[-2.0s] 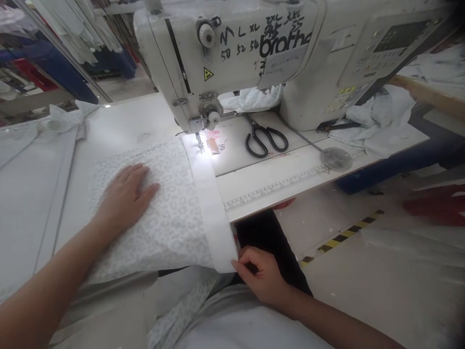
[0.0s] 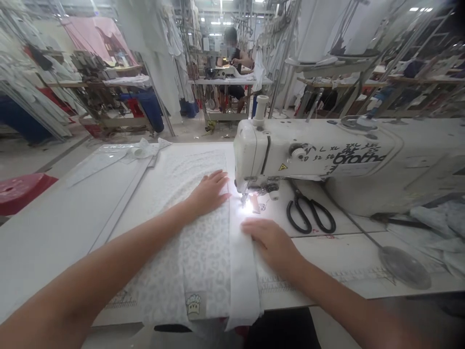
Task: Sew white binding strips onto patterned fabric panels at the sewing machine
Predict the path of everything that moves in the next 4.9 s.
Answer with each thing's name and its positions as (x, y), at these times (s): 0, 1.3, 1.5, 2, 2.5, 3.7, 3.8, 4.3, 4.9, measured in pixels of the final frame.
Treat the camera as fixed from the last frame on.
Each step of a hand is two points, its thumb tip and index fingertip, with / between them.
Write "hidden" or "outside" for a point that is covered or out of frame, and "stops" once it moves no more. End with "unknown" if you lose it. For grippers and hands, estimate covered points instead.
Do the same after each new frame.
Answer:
patterned fabric panel with white binding: (200, 247) (199, 256) (201, 251) (203, 248) (202, 253) (197, 219) (198, 217) (199, 212) (196, 193)
left hand: (231, 199)/(231, 188) outside outside outside outside (238, 259)/(248, 241) (238, 257)/(249, 241) (239, 246)/(249, 234) (235, 227)/(248, 219)
right hand: (256, 239)/(240, 240) outside outside outside outside (261, 284)/(253, 296) (260, 273)/(251, 282) (252, 236)/(247, 243) (253, 219)/(244, 220)

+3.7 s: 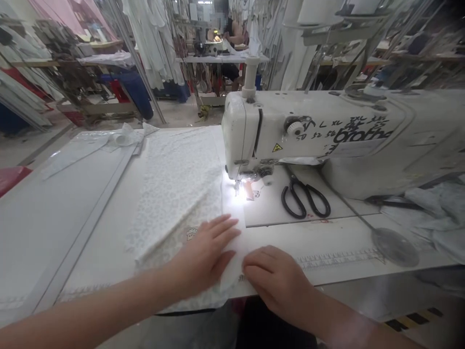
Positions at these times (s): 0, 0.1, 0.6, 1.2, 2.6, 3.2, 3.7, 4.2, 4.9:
patterned fabric panel with white binding: (185, 208) (186, 206) (188, 201) (183, 180) (181, 171) (114, 214) (90, 237) (123, 189) (138, 186)
left hand: (230, 247)/(240, 229) (230, 245)/(241, 228) (231, 234)/(242, 221) (227, 215)/(241, 206) (224, 199)/(234, 192) unknown
right hand: (253, 271)/(244, 283) (251, 260)/(243, 270) (245, 223)/(240, 230) (246, 206)/(237, 207) (251, 200)/(246, 198) (197, 230)/(191, 204) (208, 287)/(204, 250) (240, 225)/(233, 207) (244, 223)/(237, 204)

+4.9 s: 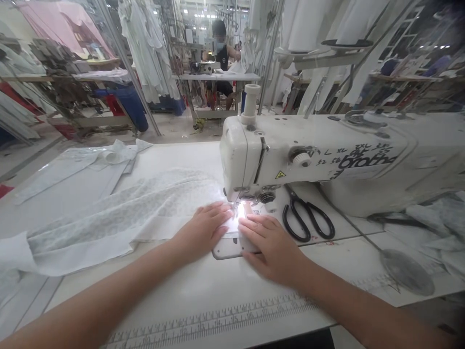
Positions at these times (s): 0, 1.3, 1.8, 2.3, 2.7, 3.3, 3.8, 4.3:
patterned fabric panel with white binding: (127, 215) (124, 220) (108, 220) (83, 263) (42, 334) outside outside outside
black scissors: (303, 213) (303, 213) (298, 213) (313, 237) (263, 317) outside outside outside
left hand: (225, 226)/(234, 217) (226, 226)/(238, 221) (227, 209)/(229, 214) unknown
right hand: (246, 251)/(237, 229) (251, 251)/(242, 233) (306, 228)/(310, 214) (317, 245)/(327, 249) outside/(263, 334) outside outside outside

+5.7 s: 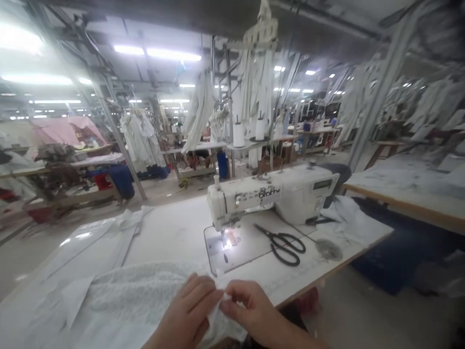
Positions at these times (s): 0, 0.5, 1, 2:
patterned fabric panel with white binding: (142, 305) (178, 341) outside outside

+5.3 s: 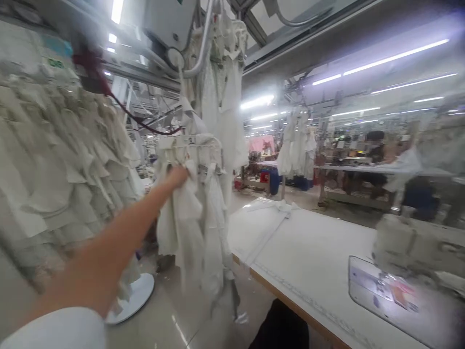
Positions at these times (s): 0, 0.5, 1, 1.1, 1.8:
patterned fabric panel: hidden (355, 279) (272, 348) outside outside

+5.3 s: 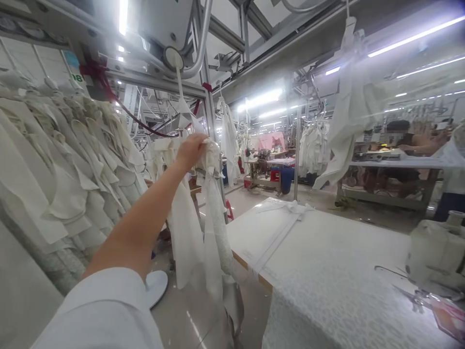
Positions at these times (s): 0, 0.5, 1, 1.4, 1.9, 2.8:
white binding strip: (207, 160) (297, 278) hidden hidden outside outside
left hand: (205, 143)/(206, 137) (457, 242)/(452, 254) outside outside outside outside

